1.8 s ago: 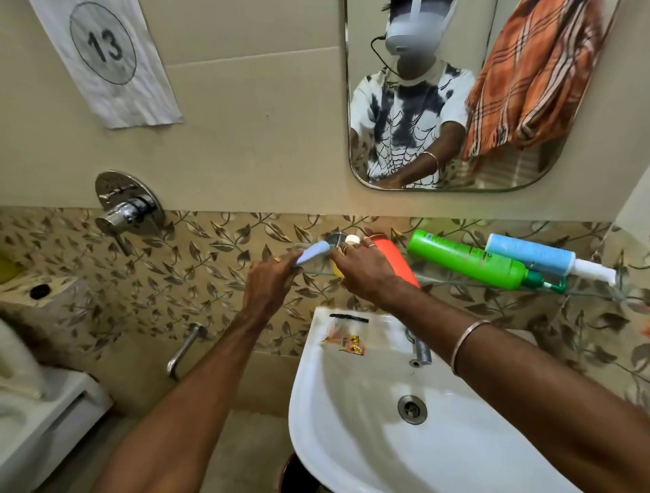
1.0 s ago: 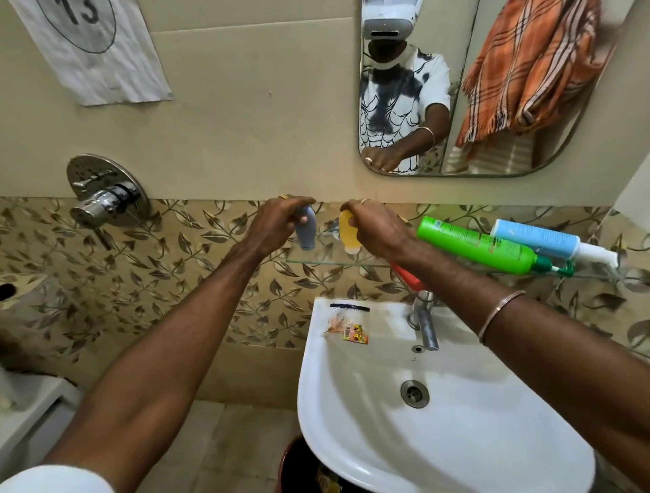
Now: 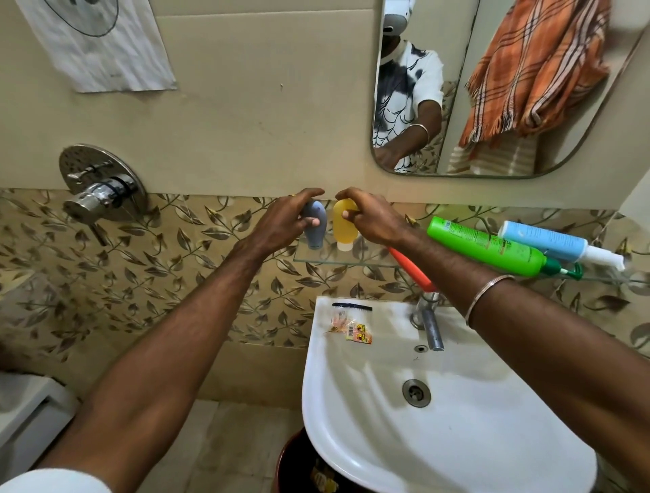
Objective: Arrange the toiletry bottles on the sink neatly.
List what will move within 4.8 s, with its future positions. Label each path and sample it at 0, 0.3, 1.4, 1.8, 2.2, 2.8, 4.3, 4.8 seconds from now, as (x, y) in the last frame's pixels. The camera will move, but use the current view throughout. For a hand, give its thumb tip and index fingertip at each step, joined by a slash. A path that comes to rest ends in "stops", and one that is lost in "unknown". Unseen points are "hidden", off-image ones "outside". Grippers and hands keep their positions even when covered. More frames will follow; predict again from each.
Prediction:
red shampoo bottle: (414, 269) (414, 269) (423, 256) (407, 218) (387, 208) stops
green pump bottle: (492, 249) (492, 249) (480, 246) (478, 244) (489, 247) (488, 242) (493, 210) (457, 201)
light blue pump bottle: (556, 244) (556, 244) (556, 244) (556, 244) (556, 244) (556, 244) (569, 248) (562, 239)
left hand: (317, 222)/(320, 188) (364, 215)/(343, 170) (438, 270)/(445, 248) (413, 199)/(426, 174) (394, 180)/(403, 158) (406, 188)/(407, 155) (501, 215)/(508, 184) (461, 179)/(464, 155)
right hand: (344, 212)/(338, 195) (366, 189)/(368, 178) (496, 250)/(498, 231) (515, 263)/(503, 230) (544, 273)/(534, 235) (545, 266)/(545, 239) (603, 264)/(600, 248) (596, 257)/(596, 246)

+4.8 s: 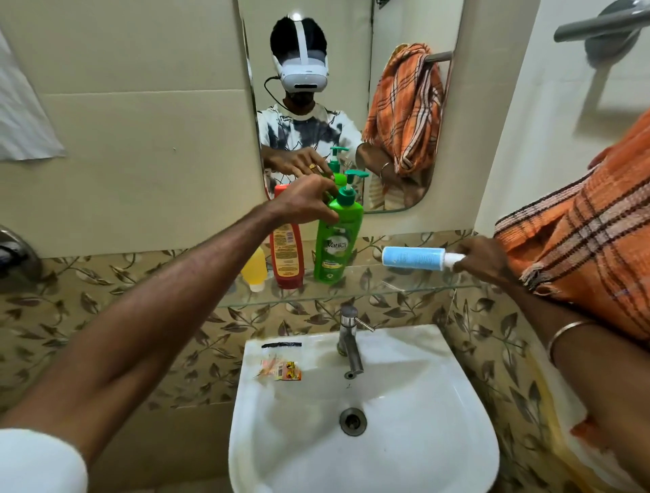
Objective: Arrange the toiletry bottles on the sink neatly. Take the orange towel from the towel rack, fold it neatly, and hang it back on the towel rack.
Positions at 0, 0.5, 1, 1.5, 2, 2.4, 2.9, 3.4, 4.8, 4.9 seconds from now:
light blue pump bottle: (418, 258) (398, 246) (365, 248) (362, 250) (361, 251) (362, 245) stops
orange plaid towel: (587, 234) (587, 234) (587, 234) (587, 234) (587, 234) (587, 234) (587, 234) outside hidden hidden
left hand: (337, 218)/(339, 197) (316, 210)/(322, 198) (313, 210)/(322, 198) (314, 212)/(318, 199) (303, 218)/(301, 174) (309, 221)/(304, 167) (528, 216)/(492, 161) outside unknown
right hand: (456, 268)/(456, 259) (403, 222)/(403, 204) (361, 221)/(364, 202) (356, 222)/(359, 205) (363, 245)/(373, 196) (388, 252)/(403, 184) (583, 197)/(563, 149) unknown

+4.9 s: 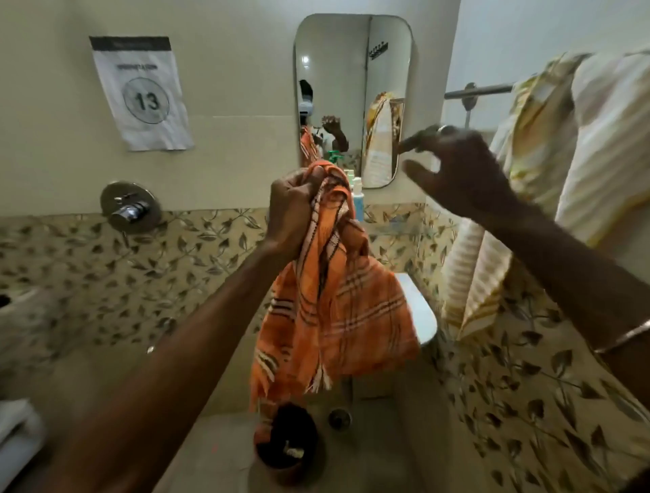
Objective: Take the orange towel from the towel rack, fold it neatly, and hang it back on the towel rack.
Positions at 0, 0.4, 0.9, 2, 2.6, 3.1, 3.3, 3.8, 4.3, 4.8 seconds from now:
orange plaid towel: (330, 295) (287, 433) (333, 458) outside outside outside outside outside outside outside
left hand: (318, 171)/(332, 178) (323, 273)/(335, 278) (316, 335)/(328, 339) (376, 455)/(350, 431) (343, 452)/(344, 441) (357, 478)/(359, 469) (380, 463)/(383, 461) (396, 491)/outside (355, 455)/(357, 492) outside
right hand: (404, 161)/(397, 148) (329, 316)/(315, 293) (311, 431)/(299, 410) (349, 414)/(352, 422) (411, 440)/(412, 431) (433, 463)/(447, 476) (425, 488)/(422, 491) outside outside outside/(388, 491)

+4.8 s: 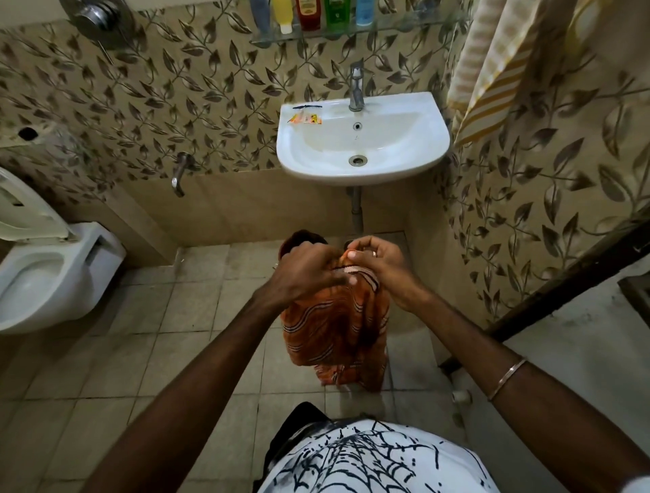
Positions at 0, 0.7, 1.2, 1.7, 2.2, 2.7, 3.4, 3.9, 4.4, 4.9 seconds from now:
orange plaid towel: (337, 325) (335, 308) (343, 321) (337, 317) (332, 322) (335, 334) (332, 342) (339, 335) (337, 337) (339, 326)
left hand: (360, 275)/(345, 264) (323, 229)/(321, 240) (359, 272)/(356, 268) (345, 247)/(344, 253) (350, 265)/(341, 233) (347, 249)/(342, 254) (358, 288)/(357, 270) (350, 267)/(351, 268) (361, 291)/(354, 257) (337, 249)/(342, 256)
right hand: (349, 255)/(349, 251) (378, 263)/(372, 259) (358, 267)/(361, 262) (378, 264)/(378, 264) (347, 259)/(355, 274) (357, 284)/(366, 297) (356, 274)/(357, 284) (371, 284)/(370, 279) (352, 273)/(352, 278) (369, 276)/(374, 289)

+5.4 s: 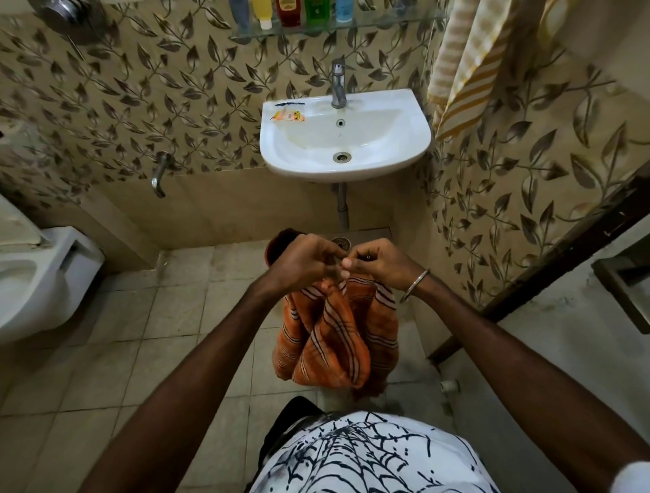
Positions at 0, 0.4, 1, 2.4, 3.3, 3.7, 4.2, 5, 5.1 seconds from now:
orange plaid towel: (335, 330) (332, 316) (334, 324) (334, 308) (356, 313) (353, 305) (353, 306) (350, 294) (344, 301)
left hand: (347, 275)/(350, 261) (318, 252)/(318, 255) (335, 263)/(341, 262) (321, 248)/(324, 240) (367, 271)/(366, 240) (352, 248)/(344, 246) (371, 261)/(366, 255) (340, 227)/(329, 227) (335, 212)/(321, 221)
right hand: (343, 261)/(345, 271) (360, 271)/(364, 279) (352, 265)/(354, 270) (361, 263)/(375, 269) (366, 257)/(367, 261) (378, 257)/(387, 263) (369, 254)/(369, 256) (410, 249)/(399, 241) (407, 254)/(396, 254)

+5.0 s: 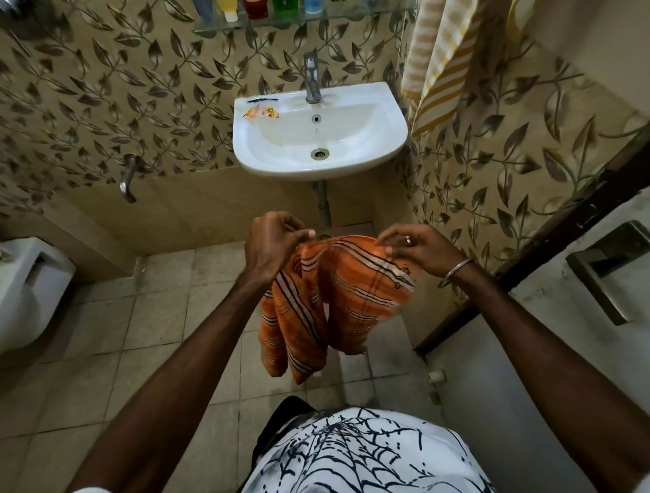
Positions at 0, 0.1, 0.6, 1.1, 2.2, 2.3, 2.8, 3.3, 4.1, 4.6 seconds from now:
orange plaid towel: (330, 300) (324, 307) (332, 321) (342, 316) (326, 320) (325, 320) (325, 321) (319, 314) (320, 317) (314, 324)
left hand: (317, 231)/(305, 231) (311, 216)/(297, 225) (318, 225)/(311, 224) (317, 237)/(324, 218) (334, 251)/(328, 230) (330, 243)/(330, 236) (303, 232)/(313, 235) (282, 226)/(297, 226) (256, 195)/(271, 212) (321, 254)/(316, 251)
right hand: (389, 250)/(378, 243) (386, 255)/(375, 256) (347, 268)/(341, 262) (329, 251)/(333, 244) (326, 239)/(332, 238) (326, 239)/(330, 237) (335, 251)/(332, 259) (334, 270)/(335, 264) (324, 261)/(334, 256) (337, 249)/(334, 259)

